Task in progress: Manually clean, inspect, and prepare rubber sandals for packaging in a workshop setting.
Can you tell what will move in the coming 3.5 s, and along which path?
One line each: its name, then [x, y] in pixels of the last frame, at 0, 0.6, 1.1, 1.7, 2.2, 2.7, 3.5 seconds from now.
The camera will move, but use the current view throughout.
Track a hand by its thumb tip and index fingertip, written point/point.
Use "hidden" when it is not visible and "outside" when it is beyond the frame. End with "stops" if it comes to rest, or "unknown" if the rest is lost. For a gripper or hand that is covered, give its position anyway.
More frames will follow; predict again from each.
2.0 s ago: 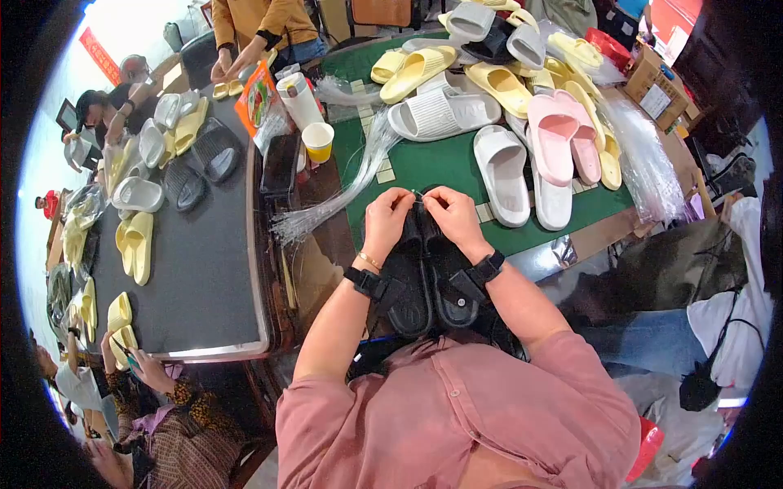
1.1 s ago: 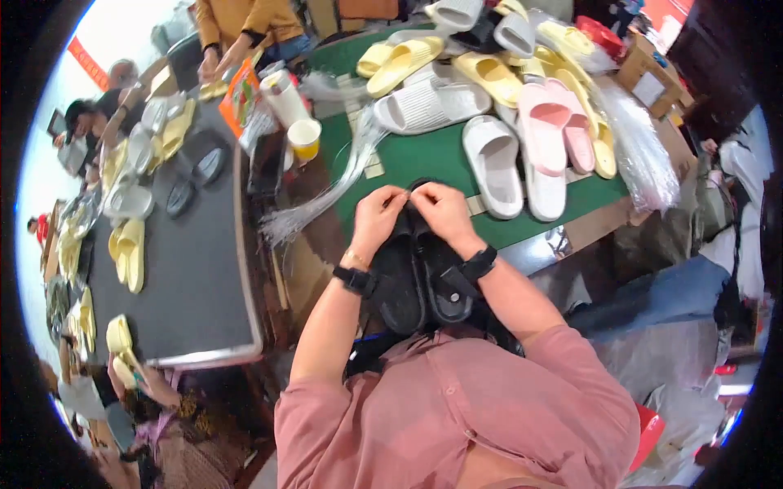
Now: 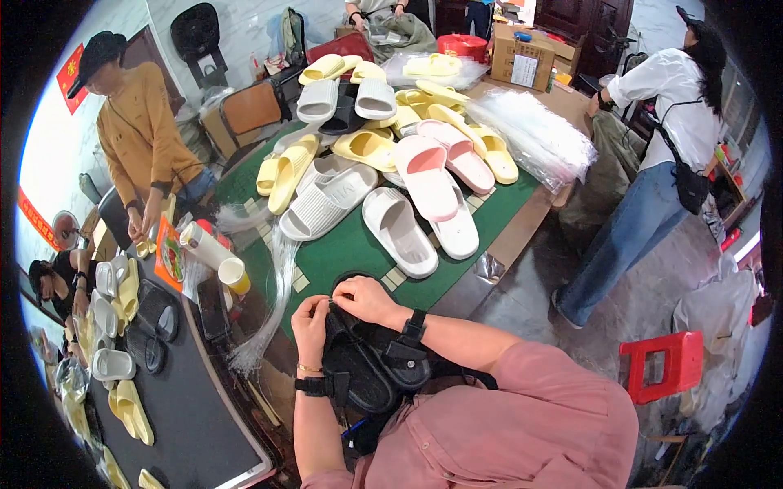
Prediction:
pair of black sandals: [367, 352] [367, 352] [367, 352] [367, 352] [367, 352] [355, 340] [421, 136]
pair of black sandals: [153, 328] [153, 328] [153, 328] [153, 320] [159, 315] [165, 373] [305, 414]
left hand: [324, 301]/[327, 299] [328, 299]/[327, 297] [244, 335]/[237, 328] [178, 350]/[162, 340] [169, 349]/[158, 344] [135, 371]/[136, 388] [220, 381]/[205, 399]
right hand: [336, 299]/[339, 298] [337, 297]/[340, 295] [351, 270]/[349, 268] [543, 183]/[535, 176] [430, 305]/[431, 307] [349, 343]/[367, 325] [412, 143]/[419, 130]

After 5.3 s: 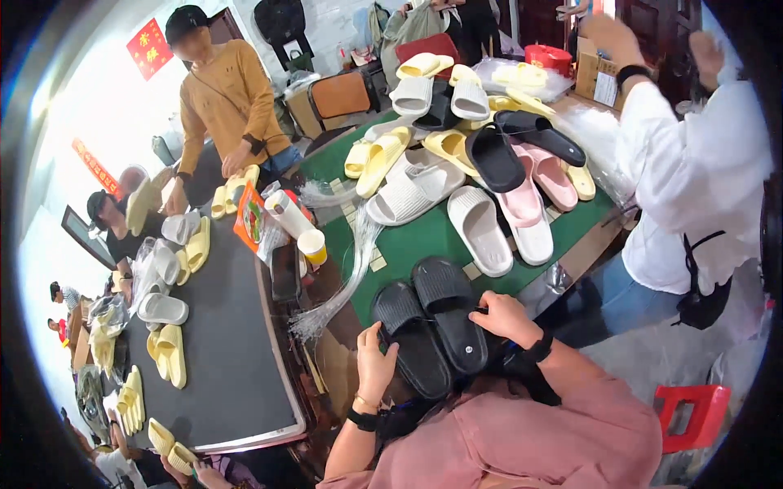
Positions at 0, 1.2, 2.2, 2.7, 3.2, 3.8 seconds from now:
thin clear plastic tie: hidden [415, 335] [415, 360] [425, 319] [430, 313] hidden
left hand: [392, 346]/[377, 323] [408, 330]/[411, 333] [418, 376]/[418, 384] [409, 347]/[407, 353] [383, 292]/[377, 293] [396, 282]/[388, 283]
right hand: [473, 317]/[484, 309] [441, 346]/[437, 336] [470, 374]/[471, 372] [452, 322]/[452, 317] [457, 313]/[453, 307] [447, 261]/[454, 254]

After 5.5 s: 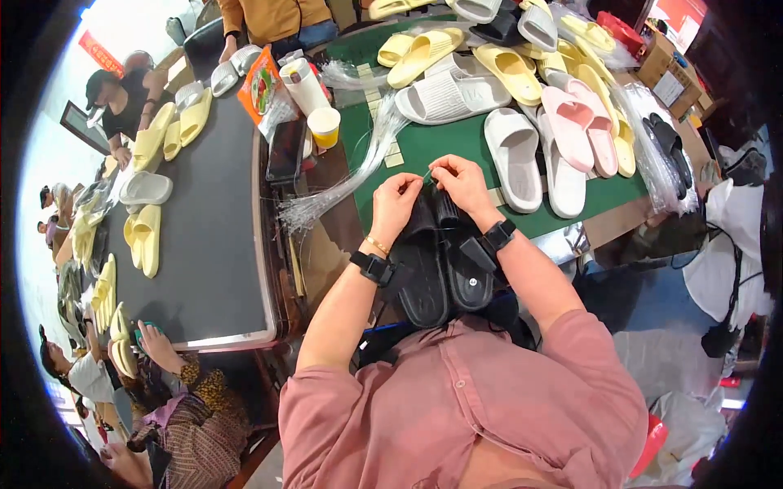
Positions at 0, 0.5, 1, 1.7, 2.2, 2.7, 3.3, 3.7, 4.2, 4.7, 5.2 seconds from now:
pair of black sandals: [440, 257] [440, 257] [440, 257] [440, 257] [440, 257] [440, 257] [433, 246] [440, 246] [507, 116] [589, 99] [570, 101]
pale yellow sandal, right foot: hidden hidden [152, 275] [152, 275] [152, 275] [157, 270] [230, 252] [245, 255] [237, 251] [234, 249] [420, 247]
pale yellow sandal, left foot: hidden hidden [143, 238] [143, 238] [143, 238] [143, 238] [143, 238] [197, 243] [192, 240] [200, 239] [356, 230]
left hand: [419, 182]/[417, 179] [418, 182]/[416, 179] [421, 184]/[418, 180] [424, 181]/[421, 179] [291, 185]/[280, 170] [165, 270]/[157, 269] [244, 254]/[234, 253] [209, 267]/[189, 257] [219, 266]/[202, 265] [212, 254]/[201, 269] [384, 250]/[367, 258]
right hand: [437, 170]/[433, 169] [434, 172]/[430, 171] [433, 178]/[431, 176] [434, 179]/[437, 177] [455, 159]/[455, 161] [613, 140]/[606, 139] [448, 247]/[461, 227] [433, 237]/[453, 232] [510, 113]/[520, 113] [535, 125]/[540, 115] [460, 241]/[470, 207]

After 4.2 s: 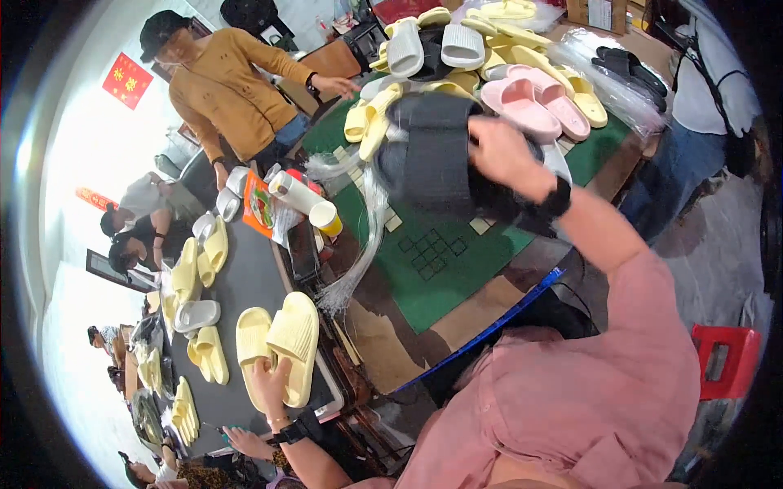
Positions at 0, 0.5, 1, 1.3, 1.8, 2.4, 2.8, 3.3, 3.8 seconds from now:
pair of black sandals: [447, 156] [511, 93] [508, 102] stops
pale yellow sandal, right foot: [295, 346] [292, 345] [439, 291] [470, 274] [453, 276] stops
pale yellow sandal, left foot: [254, 348] [261, 346] [385, 297] [426, 294] [413, 308] stops
left hand: [283, 363]/[268, 366] [274, 355]/[268, 369] [411, 305]/[401, 317] [462, 306]/[445, 296] [412, 314]/[409, 289] [513, 461]/[533, 447] [556, 485]/[562, 468] outside/[454, 455] outside
right hand: [461, 143]/[471, 136] [490, 138]/[491, 125] [469, 272]/[469, 239] [483, 258]/[488, 232] [485, 240]/[484, 234] [483, 242]/[482, 239] [486, 239]/[485, 236] stops

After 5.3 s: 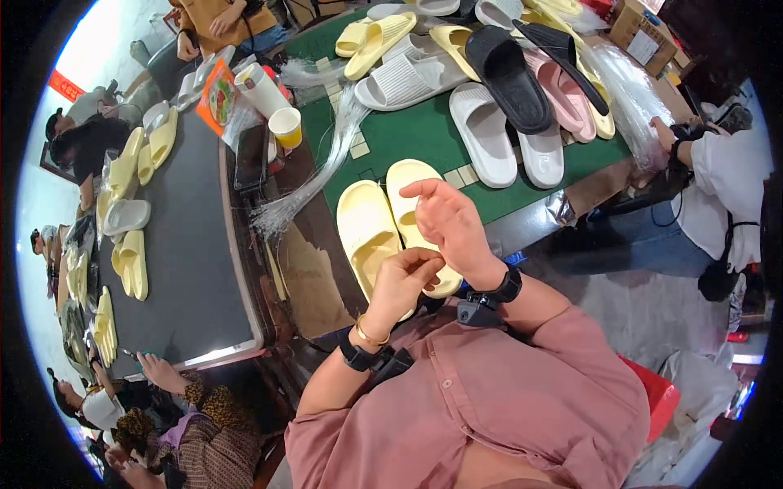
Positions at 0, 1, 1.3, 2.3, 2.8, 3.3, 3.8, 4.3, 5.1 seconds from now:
thin clear plastic tie: [438, 257] [356, 249] [402, 269] [397, 247] [401, 229] [429, 194] [424, 244] [422, 246] hidden
left hand: [437, 260]/[439, 257] [338, 248]/[352, 241] [355, 267]/[368, 275] [373, 252]/[367, 266] [353, 200]/[342, 208] [360, 197]/[348, 202] [343, 192]/[334, 197] [345, 195]/[333, 202] [395, 253]/[385, 240]
right hand: [428, 198]/[403, 194] [425, 300]/[422, 303] [450, 272]/[446, 269] [421, 250]/[428, 251] [426, 236]/[423, 226] [442, 189]/[442, 186] [436, 258]/[440, 249] [433, 252]/[434, 238] [431, 242]/[431, 216]

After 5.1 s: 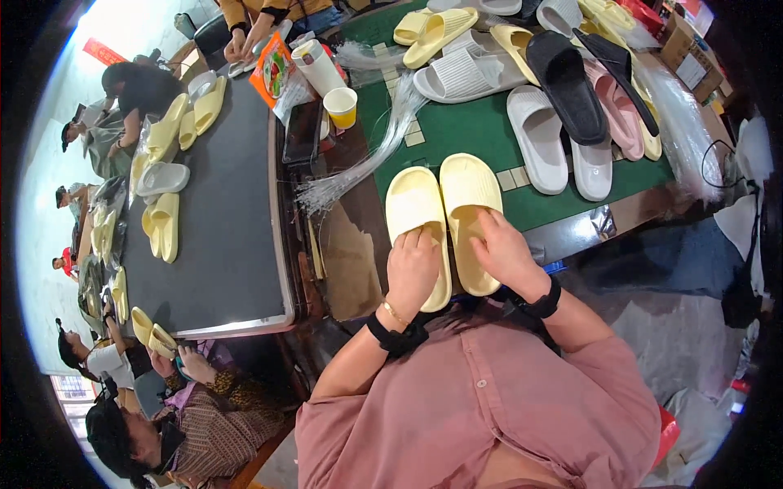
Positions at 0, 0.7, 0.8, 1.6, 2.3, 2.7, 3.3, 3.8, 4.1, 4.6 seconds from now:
thin clear plastic tie: hidden hidden [471, 232] [454, 163] hidden hidden [434, 161] [437, 168] [432, 165] [429, 169]
left hand: [439, 246]/[430, 232] [462, 245]/[436, 227] [463, 243]/[435, 229] [465, 241]/[437, 229] [473, 241]/[445, 226] [468, 235]/[442, 221] [429, 170]/[427, 158] [431, 172]/[430, 170] [422, 170]/[424, 171] [421, 170]/[425, 170]
right hand: [476, 240]/[479, 214] [482, 241]/[483, 215] [486, 239]/[485, 219] [470, 164]/[480, 159] [433, 157]/[437, 154] [439, 146]/[441, 144] [443, 162]/[444, 163] [444, 161]/[445, 163] [440, 167]/[441, 167] [438, 173]/[440, 172]

